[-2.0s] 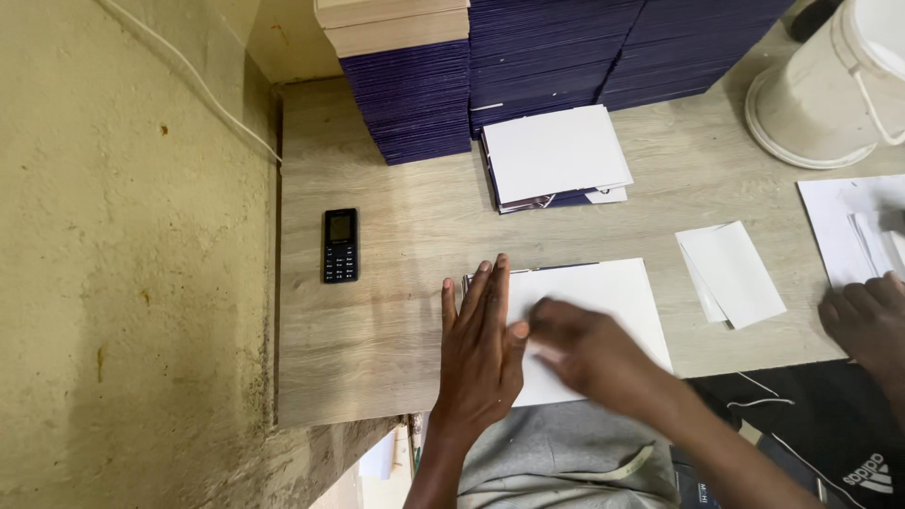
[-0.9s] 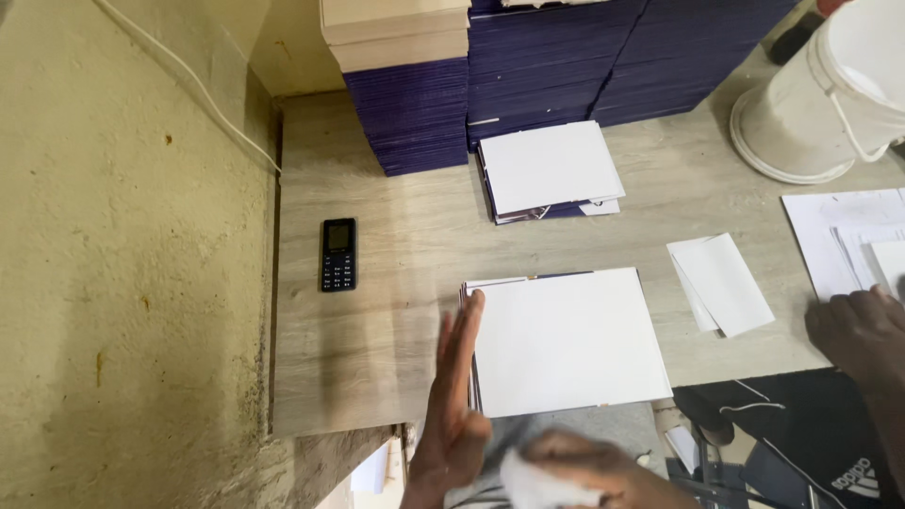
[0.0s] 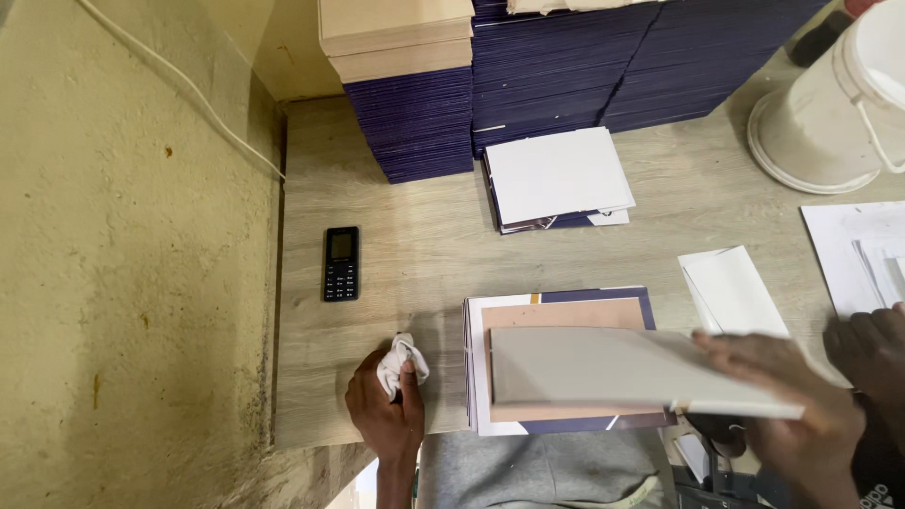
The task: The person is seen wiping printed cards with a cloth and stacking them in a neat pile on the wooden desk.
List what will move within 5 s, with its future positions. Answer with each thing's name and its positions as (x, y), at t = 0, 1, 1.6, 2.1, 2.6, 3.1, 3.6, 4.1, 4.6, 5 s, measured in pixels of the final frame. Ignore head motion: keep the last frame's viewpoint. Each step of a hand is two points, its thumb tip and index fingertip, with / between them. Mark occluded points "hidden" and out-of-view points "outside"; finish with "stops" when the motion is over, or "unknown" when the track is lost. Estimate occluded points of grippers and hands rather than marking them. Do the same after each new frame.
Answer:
crumpled white cloth: (402, 363) (431, 373) (415, 370) stops
printed card with white lining: (636, 372) (566, 181) stops
white paper sheet: (733, 297) (720, 291) (633, 370) (605, 462) (576, 384) (574, 365) stops
left hand: (406, 373)/(385, 358) (425, 375)/(411, 352) (617, 424)/(623, 437) (533, 434)/(549, 447) (473, 376)/(463, 370) (484, 354)/(492, 331) (486, 354)/(491, 331) (482, 352)/(488, 326) (479, 354)/(487, 324) (475, 359)/(487, 325)
right hand: (737, 385)/(714, 357) (723, 295)/(758, 297) (646, 388)/(637, 300) (666, 476)/(655, 450) (667, 366)/(667, 356) (663, 352)/(650, 312) stops

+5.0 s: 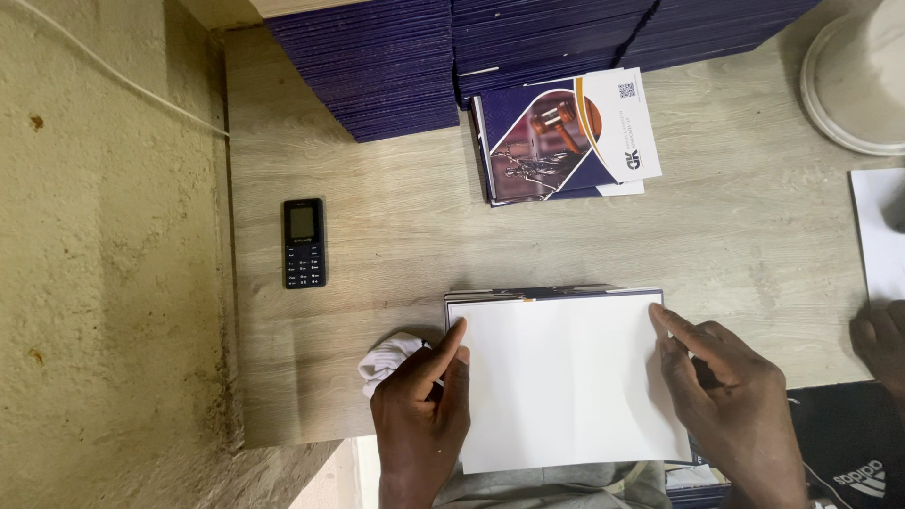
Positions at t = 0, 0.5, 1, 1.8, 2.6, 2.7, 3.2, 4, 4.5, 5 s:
crumpled white cloth: (389, 361) (389, 361) (389, 361) (389, 361) (389, 361) (389, 361) (584, 428) (461, 367) (470, 342) (551, 280)
left hand: (453, 370)/(467, 331) (452, 371)/(468, 332) (457, 370)/(468, 332) (471, 363)/(469, 332) (450, 400)/(358, 311) (421, 406)/(336, 345) outside (669, 395)/(668, 316) (684, 396)/(670, 329) (542, 427)/(523, 316)
right hand: (671, 359)/(658, 317) (671, 356)/(658, 318) (672, 356)/(658, 318) (537, 421)/(544, 446) (582, 506)/(532, 494) (803, 352)/(809, 394) outside/(635, 489) (468, 402)/(465, 385) (452, 400)/(462, 390) (547, 337)/(549, 302)

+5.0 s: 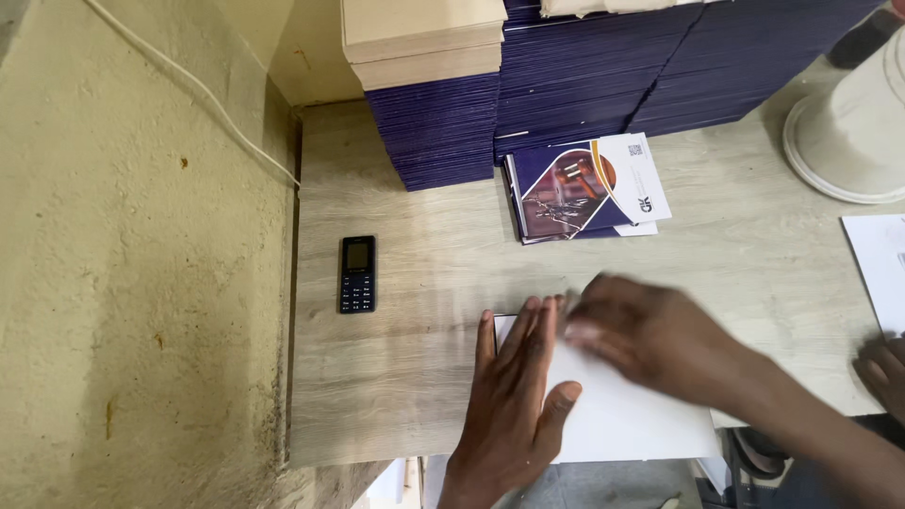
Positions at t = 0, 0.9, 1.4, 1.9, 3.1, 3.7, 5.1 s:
crumpled white cloth: (573, 314) (536, 377) (643, 294) (645, 333) (627, 364) (329, 419) (459, 441)
white paper sheet: (601, 389) (601, 389) (601, 389) (601, 389) (601, 389) (596, 393) (607, 408)
purple-bordered printed card: (601, 389) (601, 389) (601, 389) (601, 389) (601, 389) (596, 393) (607, 408)
left hand: (582, 400)/(558, 317) (544, 400)/(553, 315) (577, 396)/(551, 318) (550, 398)/(531, 310) (550, 386)/(532, 316) (349, 439)/(321, 408) (462, 483)/(457, 434)
right hand: (578, 342)/(577, 316) (534, 439)/(536, 415) (638, 315)/(645, 309) (635, 376)/(630, 353) (625, 405)/(611, 379) (618, 502)/(631, 420) (602, 481)/(610, 420)

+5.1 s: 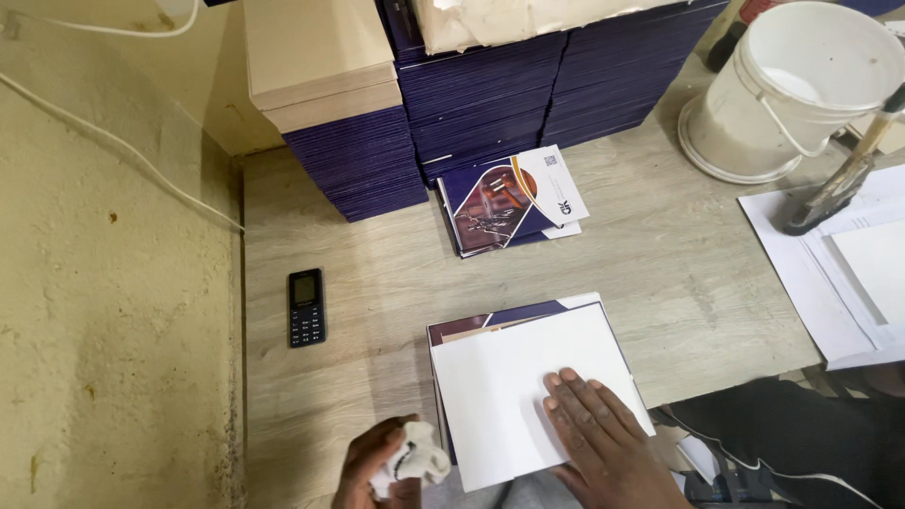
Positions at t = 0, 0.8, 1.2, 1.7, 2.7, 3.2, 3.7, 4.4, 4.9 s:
crumpled white cloth: (413, 455) (383, 411) (384, 408) (383, 400) (397, 380) stops
white paper sheet: (537, 396) (513, 205) (511, 192) stops
purple-bordered printed card: (537, 396) (513, 205) (511, 192) stops
white paper sheet: hidden hidden hidden (732, 324) (574, 422) (576, 474) (539, 391) (540, 386) (540, 384)
left hand: (415, 493)/(404, 445) (382, 413)/(376, 394) (384, 409)/(378, 393) (389, 426)/(384, 393) (565, 458)/(566, 469) outside (452, 383)/(456, 365) (456, 377)/(454, 355) (451, 375)/(443, 351)
right hand: (550, 470)/(545, 408) (570, 230)/(521, 214) (550, 240)/(542, 191) (729, 295)/(713, 279) (586, 412)/(614, 321) (689, 481)/(663, 443) (617, 364)/(597, 336) (617, 355)/(599, 326) (616, 356)/(599, 326)

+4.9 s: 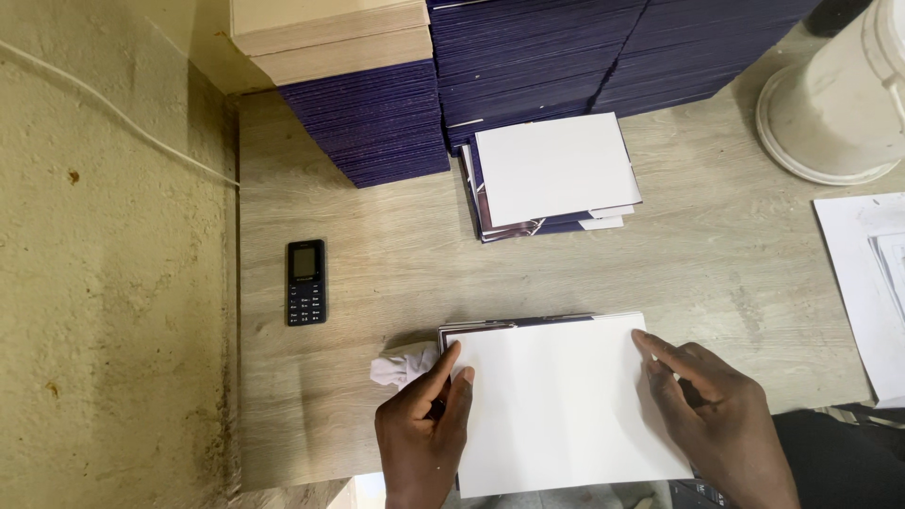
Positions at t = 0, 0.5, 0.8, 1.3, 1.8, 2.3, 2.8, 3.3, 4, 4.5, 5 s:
crumpled white cloth: (404, 368) (404, 368) (404, 368) (404, 368) (404, 368) (404, 368) (404, 368) (404, 368) (404, 368) (404, 368) (471, 481)
left hand: (466, 384)/(460, 354) (467, 387)/(457, 354) (466, 389)/(458, 354) (468, 389)/(460, 357) (469, 392)/(459, 359) (468, 390)/(460, 359) (465, 389)/(459, 358) (468, 388)/(461, 361) (468, 386)/(460, 359) (460, 391)/(409, 326) (470, 481)/(449, 431)
right hand: (656, 382)/(639, 344) (655, 383)/(638, 348) (654, 387)/(636, 345) (655, 387)/(640, 346) (658, 385)/(641, 346) (661, 385)/(641, 345) (657, 386)/(639, 345) (657, 385)/(640, 351) (597, 459)/(613, 482) unknown

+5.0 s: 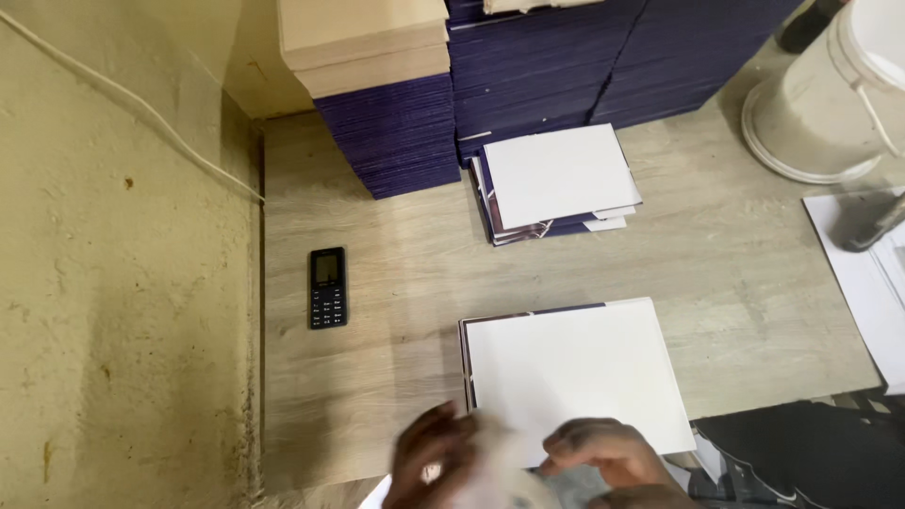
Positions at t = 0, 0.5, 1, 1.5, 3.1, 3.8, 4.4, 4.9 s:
crumpled white cloth: (495, 467) (559, 352) (530, 489) hidden hidden hidden outside (370, 444)
left hand: (495, 463)/(472, 416) (737, 426)/(672, 353) (703, 402)/(698, 333) (705, 411)/(688, 335) (524, 377)/(475, 300) (504, 392)/(502, 311) outside/(438, 391) (360, 441)/(360, 416)
right hand: (571, 487)/(544, 501) (543, 383)/(544, 362) (549, 442)/(547, 377) (494, 451)/(497, 448) outside (524, 463)/(508, 459) outside/(446, 498) (682, 490)/(651, 417)

